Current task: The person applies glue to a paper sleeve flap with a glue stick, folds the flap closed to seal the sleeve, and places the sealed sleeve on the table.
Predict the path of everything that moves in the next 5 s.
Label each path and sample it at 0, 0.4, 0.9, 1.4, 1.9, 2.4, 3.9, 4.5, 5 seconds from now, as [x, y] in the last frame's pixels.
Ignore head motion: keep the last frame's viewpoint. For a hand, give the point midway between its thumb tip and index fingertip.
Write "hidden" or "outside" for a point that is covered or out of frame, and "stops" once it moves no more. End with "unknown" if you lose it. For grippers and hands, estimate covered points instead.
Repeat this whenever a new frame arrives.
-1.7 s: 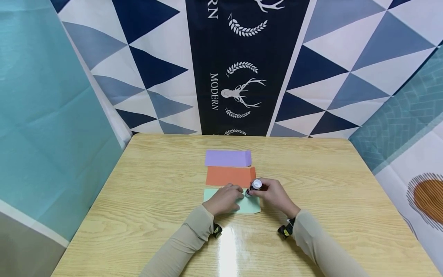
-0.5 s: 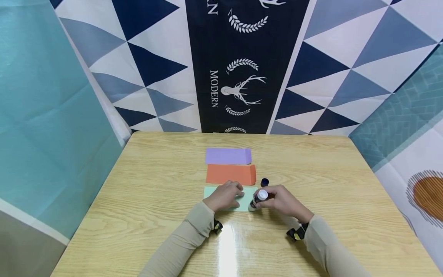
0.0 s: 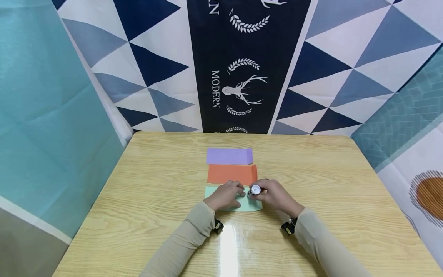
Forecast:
glue stick with white base: [254, 192] [256, 202] [255, 197] [255, 188] [255, 198] [254, 186] [260, 189] [254, 193] [259, 191]
right hand: [257, 194] [259, 206] [259, 202] [258, 192] [259, 203] [257, 191] [263, 193] [256, 196] [261, 195]

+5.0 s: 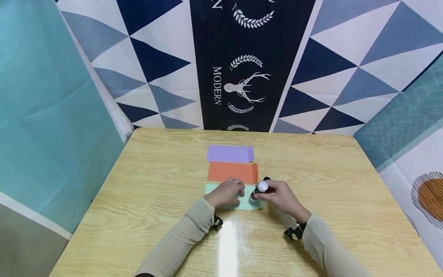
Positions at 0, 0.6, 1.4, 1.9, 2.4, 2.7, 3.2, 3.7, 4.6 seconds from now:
glue stick with white base: [260, 190] [263, 184] [270, 178] [277, 177] [282, 178] stops
left hand: [248, 200] [250, 197] [253, 194] [259, 190] [260, 193] [261, 194] [261, 195] [253, 205] [257, 202]
right hand: [262, 194] [267, 186] [274, 180] [281, 179] [287, 179] stops

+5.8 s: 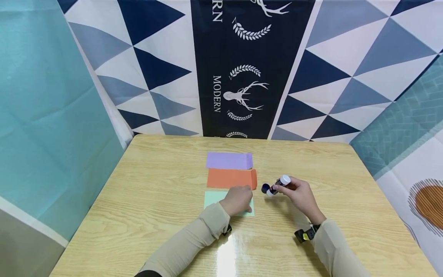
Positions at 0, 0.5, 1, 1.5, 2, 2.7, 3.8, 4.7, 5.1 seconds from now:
glue stick with white base: [279, 185] [279, 184] [278, 184] [277, 184] [278, 183] [281, 183] [274, 173] [253, 165] [251, 165]
left hand: [256, 209] [255, 210] [255, 211] [254, 210] [255, 209] [249, 184] stops
right hand: [282, 186] [283, 185] [282, 185] [281, 186] [281, 184] [284, 184] [279, 173] [257, 167] [254, 167]

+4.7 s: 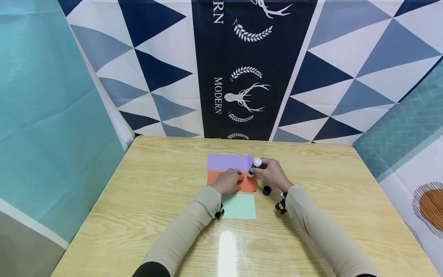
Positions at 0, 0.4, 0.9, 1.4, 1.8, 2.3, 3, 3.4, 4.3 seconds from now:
glue stick with white base: [255, 167] [252, 167] [251, 169] [252, 178] [253, 183] [254, 167] [252, 171] [254, 181] [252, 176]
right hand: [258, 169] [256, 169] [255, 174] [255, 182] [256, 187] [257, 170] [255, 175] [256, 184] [256, 180]

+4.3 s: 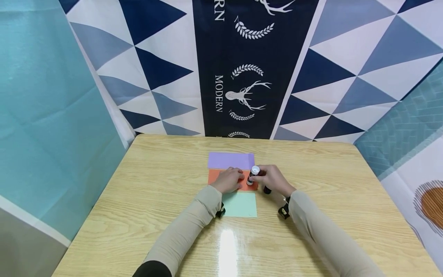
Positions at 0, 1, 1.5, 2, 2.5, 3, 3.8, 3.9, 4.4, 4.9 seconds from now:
glue stick with white base: [253, 175] [253, 167] [254, 178] [256, 182] [262, 175] [270, 170] [272, 170] stops
left hand: [251, 182] [251, 182] [251, 181] [251, 182] [251, 182] [252, 178] [260, 178] [259, 178] [258, 176] [257, 183]
right hand: [257, 178] [257, 170] [256, 182] [258, 186] [266, 177] [273, 171] [277, 171] stops

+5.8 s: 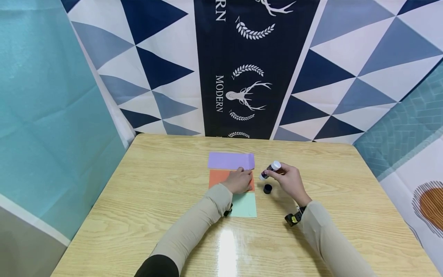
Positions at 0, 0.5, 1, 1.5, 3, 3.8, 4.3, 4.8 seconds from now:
left hand: [258, 187] [257, 186] [258, 188] [259, 187] [257, 184] [252, 181] [247, 181] [245, 165]

